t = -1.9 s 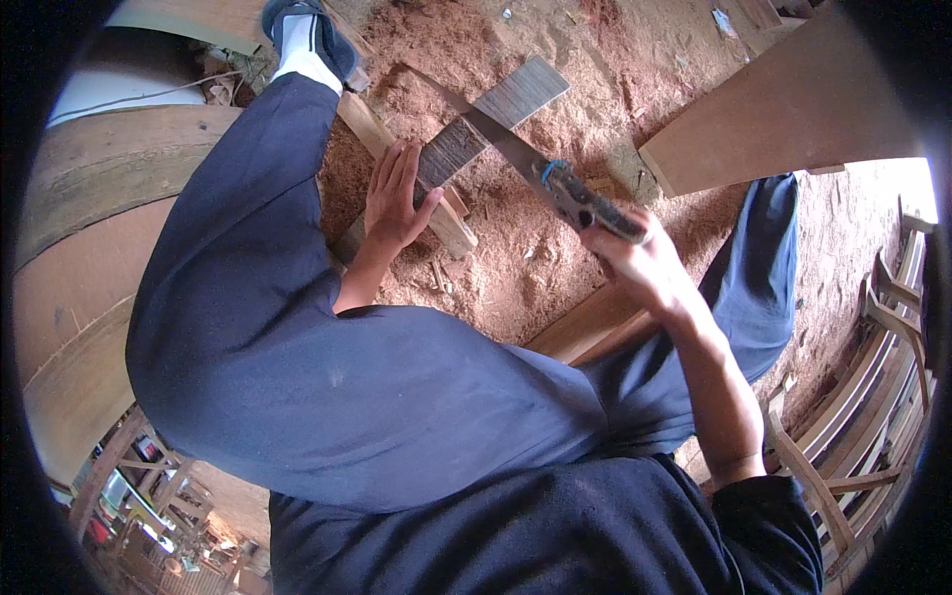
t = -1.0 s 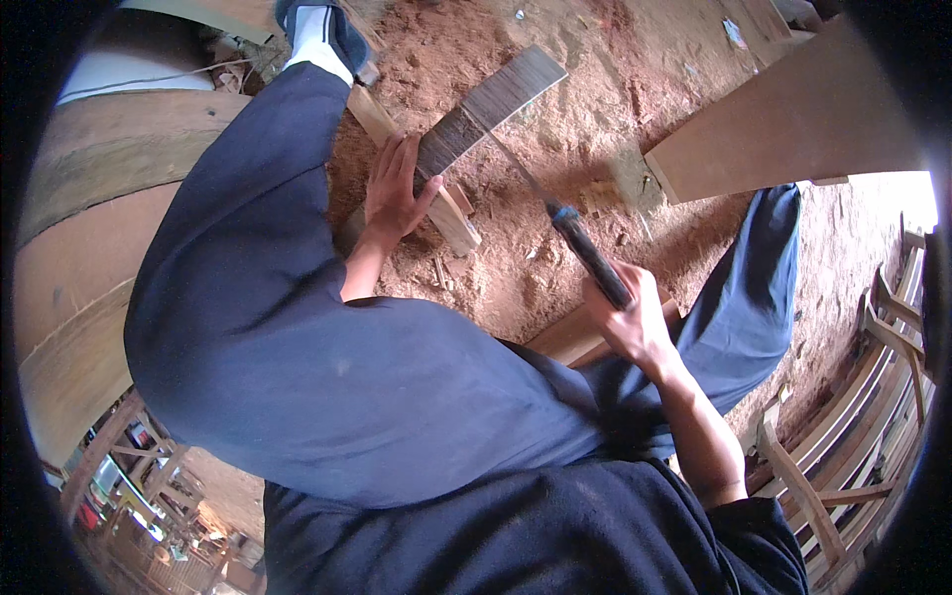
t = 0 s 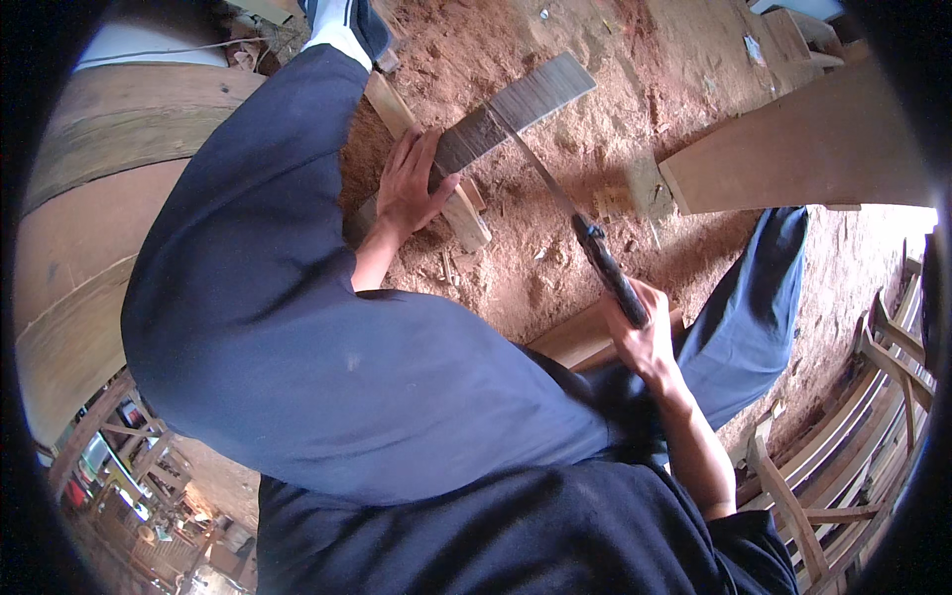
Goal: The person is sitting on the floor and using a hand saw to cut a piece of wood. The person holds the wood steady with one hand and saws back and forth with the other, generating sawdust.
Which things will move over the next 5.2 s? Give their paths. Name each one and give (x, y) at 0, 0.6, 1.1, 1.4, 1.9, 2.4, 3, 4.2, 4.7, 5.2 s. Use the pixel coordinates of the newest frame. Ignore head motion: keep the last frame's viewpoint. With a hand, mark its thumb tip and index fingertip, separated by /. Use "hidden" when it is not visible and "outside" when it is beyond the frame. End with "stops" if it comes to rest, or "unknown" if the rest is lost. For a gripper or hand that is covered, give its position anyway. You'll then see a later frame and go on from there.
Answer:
hand saw with dark handle: (561, 198) (516, 146) (517, 146) (518, 136) (505, 131) (505, 130) (520, 135) (508, 134) (505, 122) (527, 158)
right hand: (607, 297)/(612, 302) (575, 237)/(582, 247) (577, 246)/(589, 261) (564, 238)/(571, 245) (559, 237)/(562, 233) (553, 228)/(559, 230) (553, 227)/(554, 221) (550, 229)/(556, 238) (554, 226)/(559, 236) (572, 255)/(570, 254)

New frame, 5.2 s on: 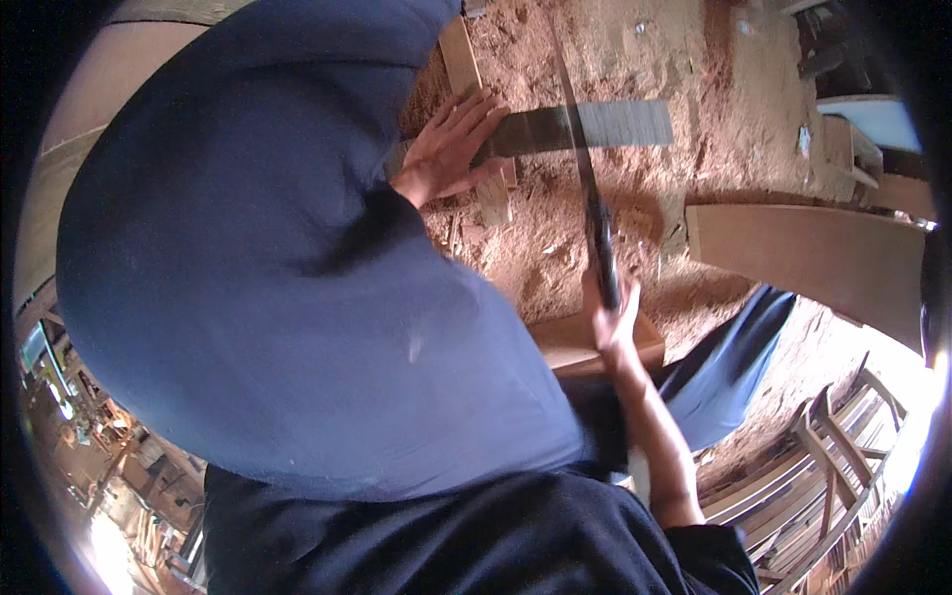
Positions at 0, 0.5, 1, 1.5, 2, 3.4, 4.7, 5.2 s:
hand saw with dark handle: (582, 156) (582, 134) (577, 85) (577, 103) (582, 138) (589, 170) (579, 159) (664, 181)
right hand: (592, 265)/(588, 262) (590, 248)/(593, 261) (591, 217)/(591, 231) (593, 221)/(594, 238) (596, 257)/(597, 273) (596, 264)/(596, 278) (599, 273)/(602, 285) (635, 307)/(633, 310)

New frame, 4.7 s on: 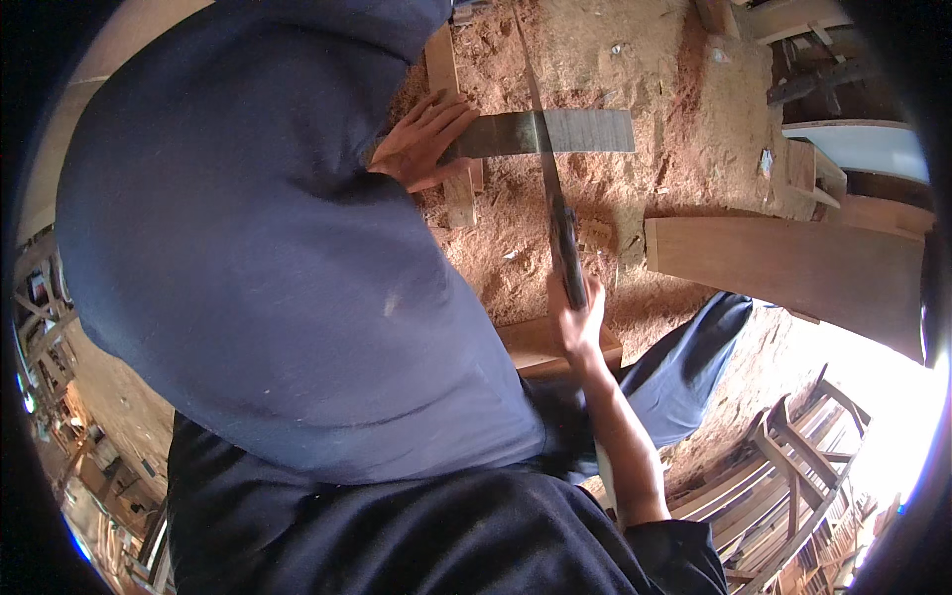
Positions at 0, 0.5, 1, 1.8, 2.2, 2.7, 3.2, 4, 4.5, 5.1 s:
hand saw with dark handle: (549, 168) (628, 193) (653, 219) (663, 223) (622, 220) (584, 193) (569, 181) (558, 177) (556, 188) (556, 194)
left hand: (477, 160)/(484, 110) (476, 160)/(482, 105) (492, 274)/(511, 250) (489, 306)/(511, 292) (494, 179)/(515, 150) (499, 156)/(489, 99) (501, 159)/(488, 98) (514, 165)/(537, 128) (517, 168)/(538, 132) (519, 175)/(541, 137)
right hand: (561, 276)/(563, 288) (594, 310)/(593, 314) (608, 315)/(598, 319) (609, 316)/(604, 323) (578, 326)/(582, 315) (571, 308)/(573, 316) (560, 313)/(567, 280) (559, 310)/(555, 282) (554, 325)/(552, 295) (557, 333)/(554, 304)

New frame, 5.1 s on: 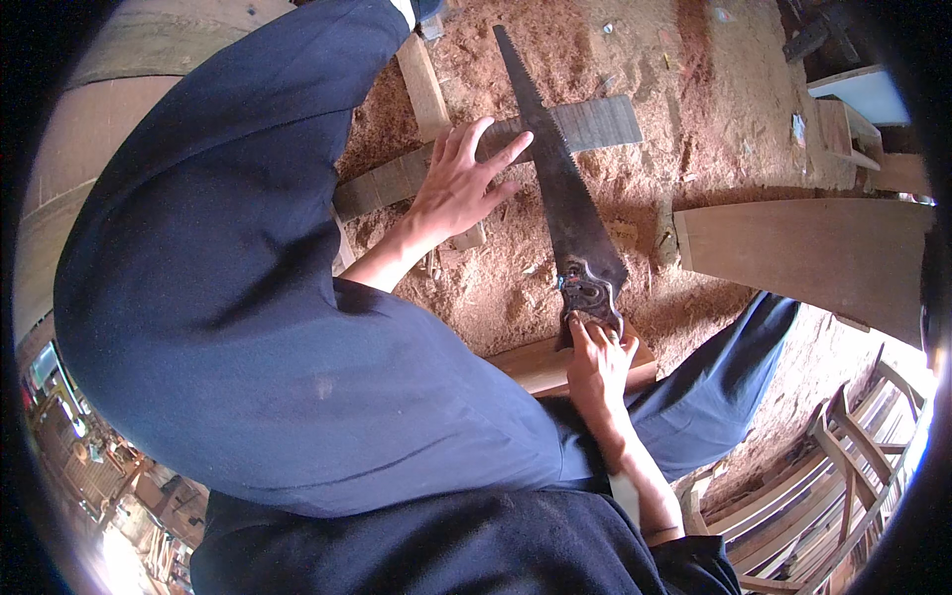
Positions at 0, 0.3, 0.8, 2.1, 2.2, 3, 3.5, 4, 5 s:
hand saw with dark handle: (565, 196) (569, 196) (564, 198) (569, 203) (569, 204) (587, 213) (590, 215) (588, 200) (587, 200)
left hand: (517, 184)/(531, 139) (523, 186)/(535, 139) (524, 187)/(532, 140) (527, 182)/(544, 130) (526, 178)/(547, 126) (526, 165)/(505, 107) (532, 169)/(512, 110) (531, 167)/(507, 111) (515, 170)/(500, 116)
right hand: (583, 348)/(578, 316) (582, 347)/(578, 315) (585, 348)/(578, 319) (562, 347)/(579, 347) (569, 347)/(586, 347) (596, 337)/(599, 343) (599, 336)/(603, 343) (594, 323)/(600, 330) (600, 315)/(601, 326)

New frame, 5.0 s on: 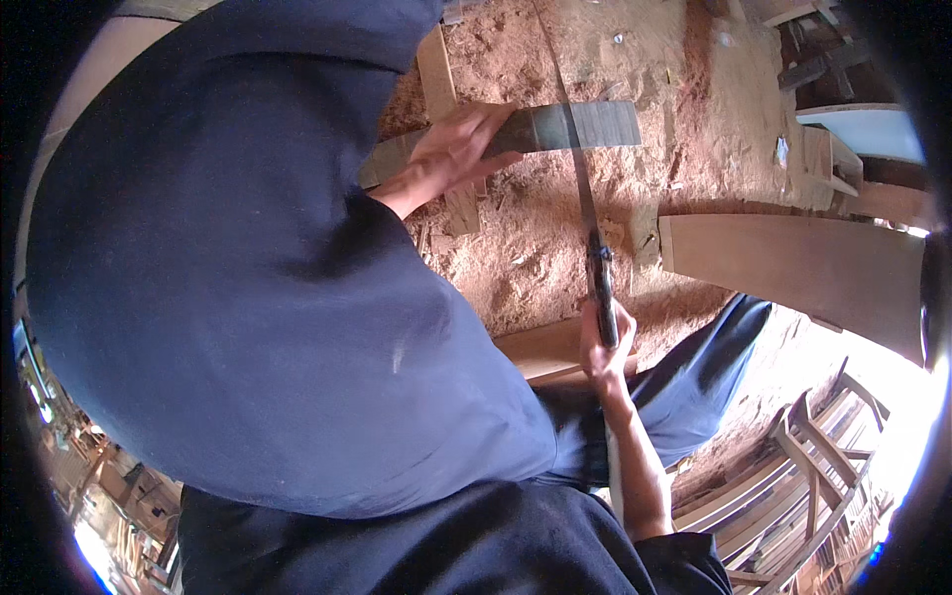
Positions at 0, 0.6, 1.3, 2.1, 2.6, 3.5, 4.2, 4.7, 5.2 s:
hand saw with dark handle: (585, 193) (588, 160) (581, 155) (573, 166) (576, 135) (581, 164) (587, 162) (576, 97) (581, 154)
right hand: (589, 304)/(589, 314) (598, 273)/(598, 285) (586, 263)/(586, 278) (588, 271)/(587, 283) (590, 246)/(589, 256) (583, 256)/(583, 264) (589, 251)/(588, 269) (595, 217)/(594, 231) (587, 247)/(587, 262)

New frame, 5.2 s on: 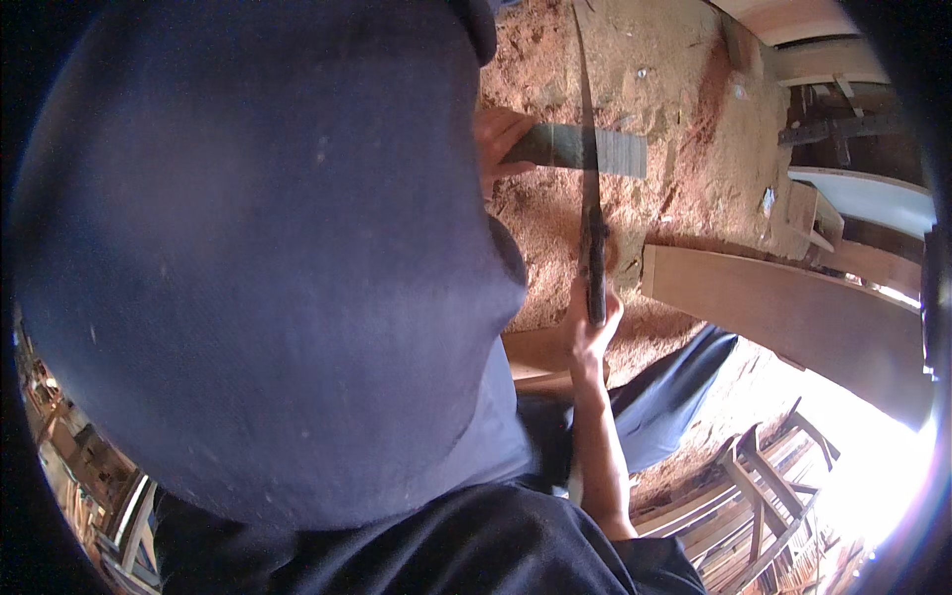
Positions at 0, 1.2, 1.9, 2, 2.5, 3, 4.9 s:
hand saw with dark handle: (591, 178) (600, 129) (597, 129) (591, 141) (593, 188) (599, 133) (594, 170)
right hand: (581, 267)/(578, 281) (590, 236)/(585, 249) (587, 242)/(585, 260) (586, 242)/(583, 261) (581, 269)/(579, 280) (598, 239)/(589, 261) (591, 260)/(584, 267)

